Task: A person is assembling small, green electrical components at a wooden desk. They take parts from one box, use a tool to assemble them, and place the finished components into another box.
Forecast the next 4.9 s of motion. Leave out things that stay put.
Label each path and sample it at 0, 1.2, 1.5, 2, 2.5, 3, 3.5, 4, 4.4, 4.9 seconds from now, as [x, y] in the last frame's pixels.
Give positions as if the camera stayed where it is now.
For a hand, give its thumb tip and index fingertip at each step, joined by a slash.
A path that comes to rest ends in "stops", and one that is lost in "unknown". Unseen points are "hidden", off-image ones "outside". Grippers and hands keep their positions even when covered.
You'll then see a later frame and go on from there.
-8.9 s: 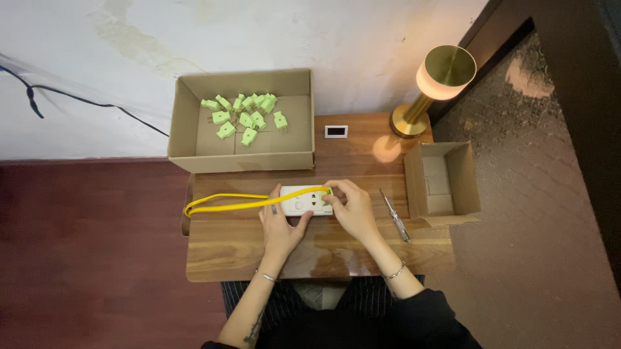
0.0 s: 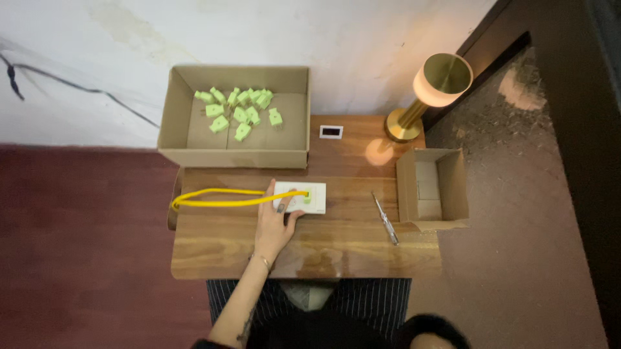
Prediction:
left hand: [302, 213]/[294, 192] [302, 212]/[294, 192] [302, 213]/[294, 193] [301, 212]/[296, 193] [283, 201]/[277, 181] [291, 200]/[279, 181] stops
right hand: [392, 314]/[390, 314] [330, 217]/[325, 199] stops

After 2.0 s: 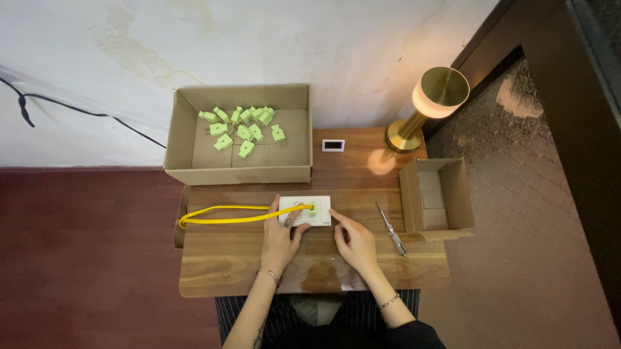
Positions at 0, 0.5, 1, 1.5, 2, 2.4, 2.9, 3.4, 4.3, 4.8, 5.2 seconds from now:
left hand: [308, 225]/[302, 206] [289, 214]/[282, 194] [297, 213]/[285, 194] [297, 214]/[283, 194] [298, 214]/[282, 193] [298, 214]/[282, 193] [298, 215]/[284, 194] [298, 215]/[287, 194] [297, 213]/[285, 194] [300, 211]/[288, 193] [304, 216]/[286, 192]

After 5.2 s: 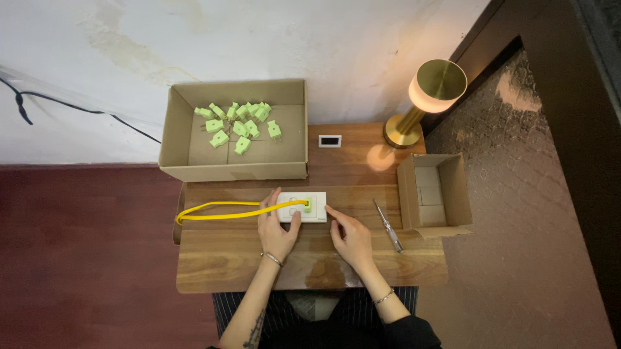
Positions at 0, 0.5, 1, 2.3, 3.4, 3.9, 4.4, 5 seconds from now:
green two-pin plug: [308, 205] [308, 205] [308, 205] [308, 205] [309, 205] [309, 204] [302, 202] [350, 236]
yellow cable: [203, 217] [203, 217] [203, 217] [203, 217] [203, 217] [201, 216] [201, 214] [202, 237]
right hand: [336, 225]/[326, 209] [336, 224]/[326, 210] [336, 224]/[326, 210] [342, 216]/[331, 206] [298, 209]/[303, 200] [299, 207]/[303, 199] [293, 208]/[297, 199] [339, 241]/[338, 230]

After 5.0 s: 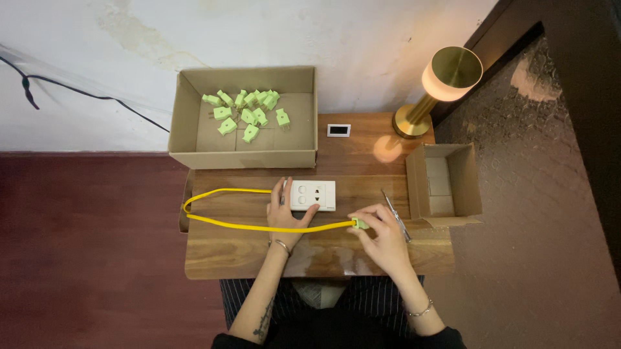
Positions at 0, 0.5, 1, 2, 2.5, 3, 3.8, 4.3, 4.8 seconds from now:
clear-handled tester screwdriver: [395, 215] [395, 215] [395, 215] [395, 215] [395, 215] [398, 218] [388, 228] [375, 221] [372, 220]
left hand: [319, 206]/[291, 178] [307, 216]/[279, 187] [273, 249]/[275, 243] [349, 230]/[348, 222] [354, 231]/[352, 219] stops
right hand: [349, 229]/[348, 218] [347, 236]/[346, 224] [346, 232]/[349, 220] [352, 233]/[346, 211] [390, 233]/[388, 220] [397, 229]/[406, 223] [390, 228]/[390, 223] [373, 222]/[375, 213] [370, 221]/[371, 213]

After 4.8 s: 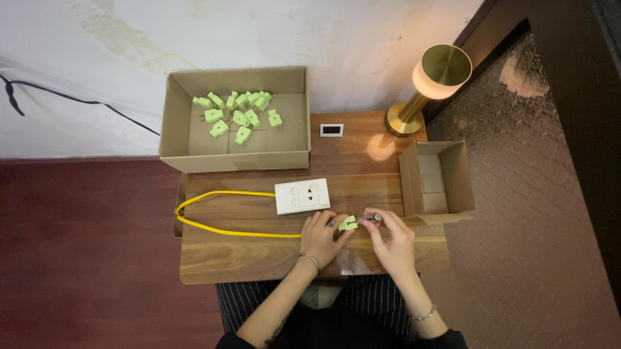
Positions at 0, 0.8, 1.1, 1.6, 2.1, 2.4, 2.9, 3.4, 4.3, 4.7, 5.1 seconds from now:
right hand: [364, 220]/[365, 212] [356, 219]/[357, 209] [357, 216]/[357, 202] [353, 220]/[350, 201] [365, 224]/[359, 203] [360, 226]/[368, 215] [360, 223]/[361, 214] stops

